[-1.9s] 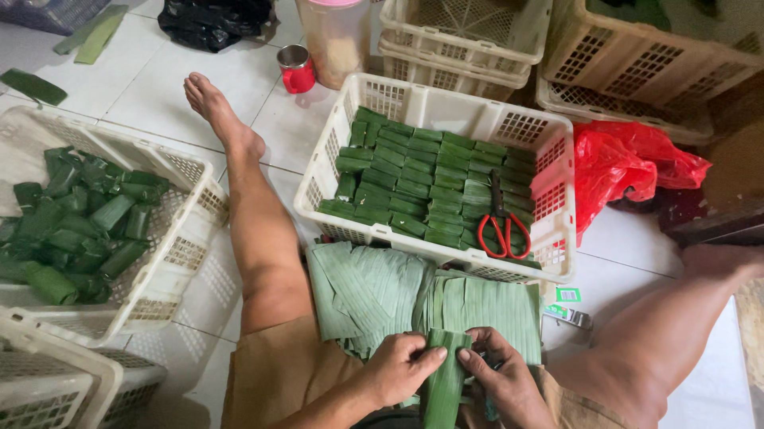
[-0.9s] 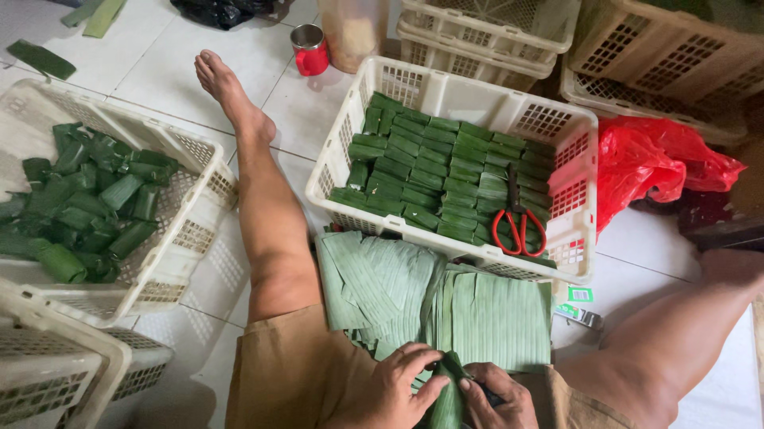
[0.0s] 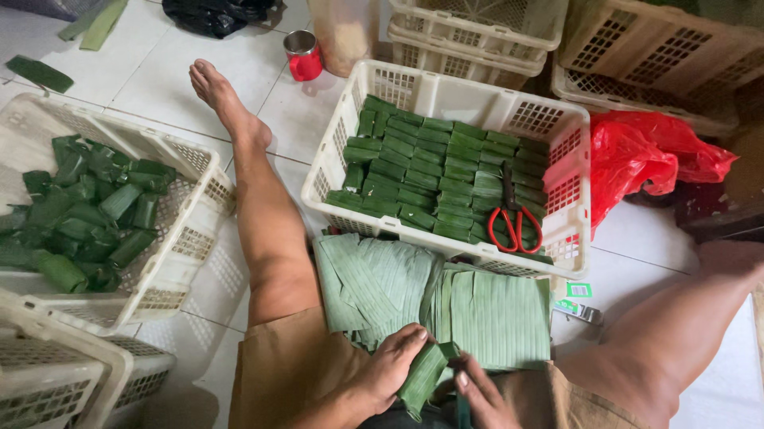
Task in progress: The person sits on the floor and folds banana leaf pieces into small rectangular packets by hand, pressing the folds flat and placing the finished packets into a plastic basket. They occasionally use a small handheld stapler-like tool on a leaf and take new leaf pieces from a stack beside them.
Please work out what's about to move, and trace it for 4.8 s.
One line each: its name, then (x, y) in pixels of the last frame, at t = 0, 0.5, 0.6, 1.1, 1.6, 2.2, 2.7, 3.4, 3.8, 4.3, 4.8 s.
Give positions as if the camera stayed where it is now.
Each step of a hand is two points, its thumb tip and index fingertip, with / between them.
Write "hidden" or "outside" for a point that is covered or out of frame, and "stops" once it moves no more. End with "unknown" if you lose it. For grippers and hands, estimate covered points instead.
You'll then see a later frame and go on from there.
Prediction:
folded banana leaf packet: (425, 374) (416, 390) (416, 394) (414, 397) (356, 318) hidden hidden hidden hidden hidden hidden
small teal stapler: (462, 405) (450, 392) (448, 390) (443, 387) (505, 346) (454, 316) (420, 296) (441, 302) (431, 305) (467, 319) (470, 328)
narrow banana leaf strip: hidden hidden hidden hidden hidden hidden hidden (412, 311) (412, 304) (436, 329) (438, 329)
pale banana leaf piece: hidden hidden hidden hidden hidden (331, 260) (330, 260) (338, 274) (343, 281) stops
left hand: (424, 333)/(433, 347) (429, 355)/(426, 358) (429, 359)/(426, 361) (425, 361)/(423, 363) (352, 287)/(365, 280) (355, 280)/(353, 274) (370, 282)/(351, 269) (398, 310)/(391, 274) (402, 321)/(404, 277) (390, 289)/(401, 290) (419, 299)/(430, 299)
right hand: (458, 373)/(450, 359) (430, 406)/(439, 352) (429, 406)/(440, 356) (431, 400)/(437, 365) (495, 341)/(490, 315) (376, 304)/(390, 281) (410, 294)/(421, 290) (430, 304)/(436, 297) (416, 307)/(426, 292) (444, 314)/(449, 329) (444, 320)/(443, 325)

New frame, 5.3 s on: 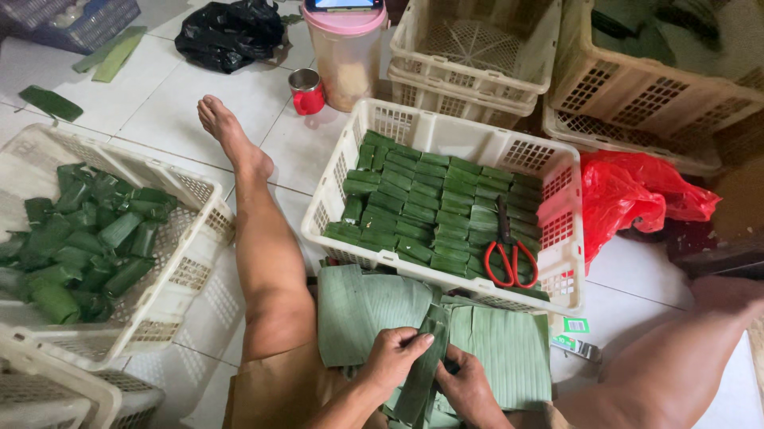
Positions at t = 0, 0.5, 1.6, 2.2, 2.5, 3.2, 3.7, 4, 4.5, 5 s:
small teal stapler: (451, 366) (444, 265) (455, 343) (462, 410) (477, 377) (465, 410) (457, 416) (484, 371) (491, 390) (492, 387)
narrow banana leaf strip: (423, 363) (407, 362) (423, 361) (424, 361) (444, 363) (435, 370) (423, 407) (454, 373) (468, 356) (471, 350)
small banana leaf roll: hidden hidden (426, 347) (431, 349) (435, 366) (432, 375) (423, 407) (454, 373) (468, 356) (471, 350)
banana leaf wrapper: hidden hidden hidden hidden hidden hidden hidden hidden (440, 362) (428, 349)
left hand: (430, 339)/(427, 352) (407, 342)/(416, 349) (417, 315)/(427, 327) (424, 339)/(426, 339) (431, 360)/(440, 365) (413, 357)/(429, 357) (430, 408)/(419, 398) (432, 355)/(429, 357) (426, 346)/(421, 356) (427, 335)/(423, 338)
right hand: (430, 360)/(427, 356) (437, 264)/(435, 260) (437, 362)/(436, 335) (453, 395)/(446, 382) (450, 371)/(460, 369) (440, 397)/(444, 371) (436, 420)/(438, 389) (462, 370)/(467, 362) (476, 354)/(479, 354) (479, 350)/(480, 346)

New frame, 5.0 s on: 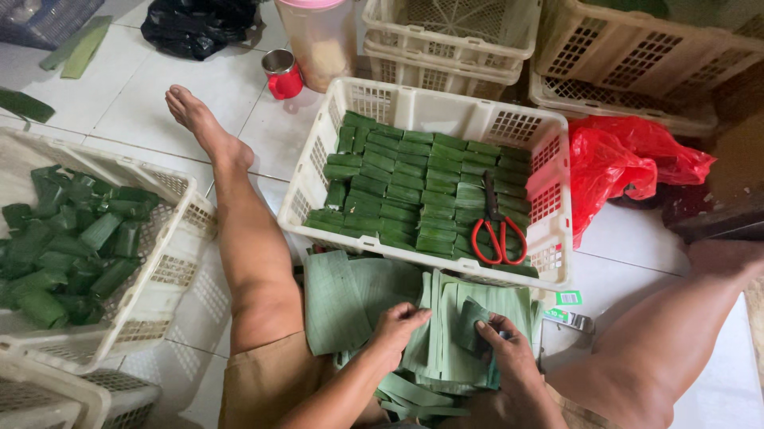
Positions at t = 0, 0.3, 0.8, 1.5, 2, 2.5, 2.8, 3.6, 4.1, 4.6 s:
small teal stapler: (495, 360) (501, 359) (481, 343) (466, 361) (466, 358) (485, 374) (479, 372) (479, 364) (488, 371) (486, 361)
banana leaf wrapper: (430, 327) (402, 326) (443, 344) (418, 328) (435, 339) (444, 357) (444, 364) (442, 385) stops
left hand: (428, 313)/(425, 316) (388, 313)/(397, 309) (433, 338)/(435, 315) (432, 337)/(433, 326) (439, 340)/(433, 309) (446, 362)/(450, 332) (440, 326)/(442, 324) (443, 348)/(446, 339) (442, 345)/(445, 344) (449, 341)/(446, 346)
right hand: (481, 325)/(482, 321) (481, 328)/(487, 322) (449, 342)/(449, 330) (447, 351)/(447, 327) (440, 354)/(452, 318) (460, 344)/(460, 326) (452, 334)/(452, 332) (453, 360)/(458, 347) (462, 364)/(461, 355) (459, 349)/(460, 347)

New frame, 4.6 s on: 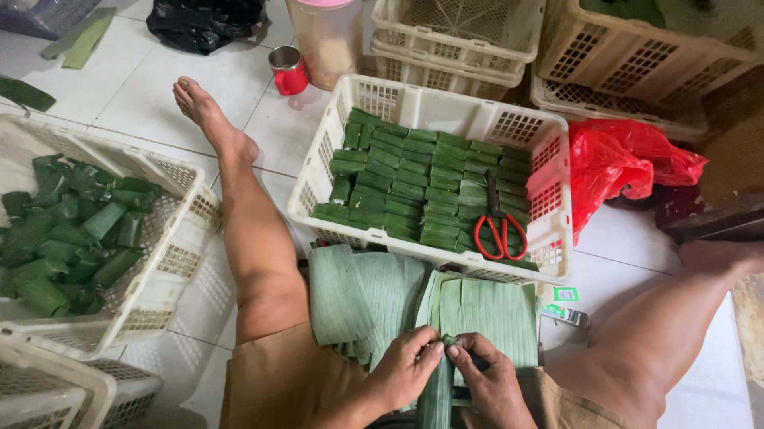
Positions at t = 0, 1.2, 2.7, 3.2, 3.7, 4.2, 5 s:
small teal stapler: (479, 362) hidden (486, 376) (466, 397) (472, 402) (473, 383) (447, 398)
banana leaf wrapper: (437, 384) (407, 405) (439, 381) (428, 406) (429, 398) (433, 401) (411, 399)
left hand: (443, 341)/(440, 346) (427, 366)/(425, 369) (438, 355)/(427, 360) (420, 378)/(427, 373) (433, 394)/(421, 362) (438, 368)/(432, 370) (422, 362)/(420, 367)
right hand: (452, 350)/(454, 348) (427, 406)/(438, 372) (459, 361)/(464, 346) (444, 381)/(441, 368) (446, 389)/(445, 377) (447, 371)/(448, 369) (429, 412)/(438, 357)

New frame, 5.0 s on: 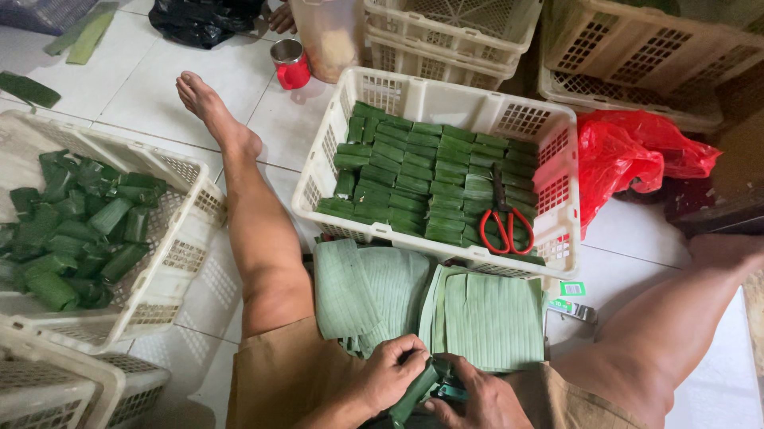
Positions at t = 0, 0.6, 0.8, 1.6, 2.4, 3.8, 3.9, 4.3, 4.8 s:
small teal stapler: (451, 392) (465, 393) (452, 396) (444, 382) hidden (451, 343) (436, 352) (452, 345) (479, 236)
banana leaf wrapper: (415, 392) (416, 393) (422, 394) (417, 407) (189, 240) hidden hidden hidden hidden
narrow banana leaf strip: hidden hidden hidden hidden hidden (416, 311) (412, 307) (422, 325) (411, 333)
left hand: (427, 356)/(425, 361) (426, 356)/(425, 358) (431, 359)/(431, 358) (430, 365)/(431, 364) (147, 260)/(189, 225) (404, 294)/(409, 303) (408, 293)/(413, 302) (389, 284)/(391, 275) (399, 314)/(394, 307)
right hand: (434, 405)/(443, 351) (451, 401)/(461, 349) (442, 409)/(452, 362) (435, 395)/(446, 370) (483, 326)/(480, 308) (440, 340)/(444, 320) (426, 345)/(426, 326) (431, 334)/(432, 338) (471, 233)/(466, 225)

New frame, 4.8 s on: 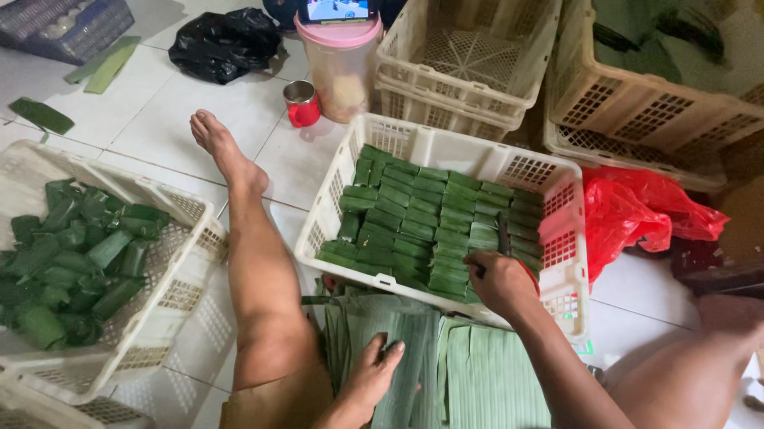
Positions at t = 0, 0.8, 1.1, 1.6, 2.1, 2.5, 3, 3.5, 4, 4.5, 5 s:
small teal stapler: (480, 271) (449, 264) (454, 279) (467, 316) (486, 406) (487, 381) (471, 415) (460, 421) (509, 389) (487, 402) (487, 399)
narrow banana leaf strip: (408, 367) (412, 376) (411, 367) (418, 365) (423, 363) (443, 353) (436, 366) (420, 404) (495, 343) (468, 356) (465, 352)
small banana leaf roll: hidden hidden (448, 258) (432, 329) (427, 350) (441, 362) (434, 379) (420, 404) (495, 343) (468, 356) (465, 352)
wide pale banana leaf sheet: hidden hidden hidden hidden hidden hidden (477, 358) (477, 358) (477, 358) (452, 360) (457, 359)
left hand: (397, 347)/(392, 339) (405, 375)/(407, 364) (400, 365)/(397, 349) (402, 331)/(412, 328) (420, 337)/(424, 331) (430, 360)/(444, 354) (414, 355)/(429, 344) (428, 417)/(413, 410) (439, 347)/(442, 348) (449, 347)/(445, 354) (438, 343)/(440, 334)
right hand: (472, 267)/(467, 259) (452, 278)/(449, 262) (452, 275)/(450, 256) (449, 339)/(447, 317) (459, 376)/(464, 357) (456, 367)/(466, 363) (446, 397)/(448, 371) (441, 428)/(432, 392) (504, 350)/(507, 344) (480, 359)/(481, 356) (478, 359)/(477, 348)

